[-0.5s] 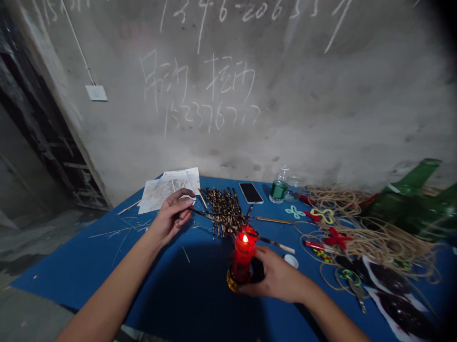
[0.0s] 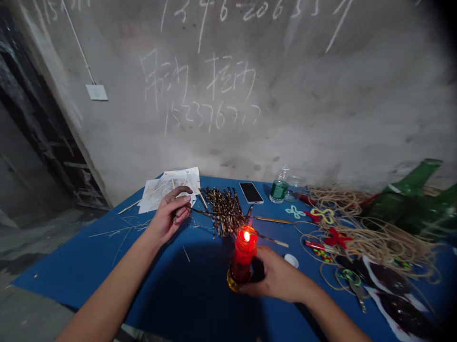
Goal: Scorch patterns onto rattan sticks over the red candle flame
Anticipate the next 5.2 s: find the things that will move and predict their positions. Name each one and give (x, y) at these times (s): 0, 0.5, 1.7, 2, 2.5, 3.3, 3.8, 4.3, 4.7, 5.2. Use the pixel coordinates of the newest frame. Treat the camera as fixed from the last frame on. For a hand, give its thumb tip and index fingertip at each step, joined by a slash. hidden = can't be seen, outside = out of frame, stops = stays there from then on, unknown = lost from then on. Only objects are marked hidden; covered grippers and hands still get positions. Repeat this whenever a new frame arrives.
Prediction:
thin rattan stick with dark scorch bands: (230, 224) (229, 222) (212, 219) (210, 217) (208, 216) stops
left hand: (193, 198)/(191, 193) (192, 198)/(189, 194) (180, 193)/(177, 186) (179, 191)/(175, 185) (176, 189)/(169, 184) stops

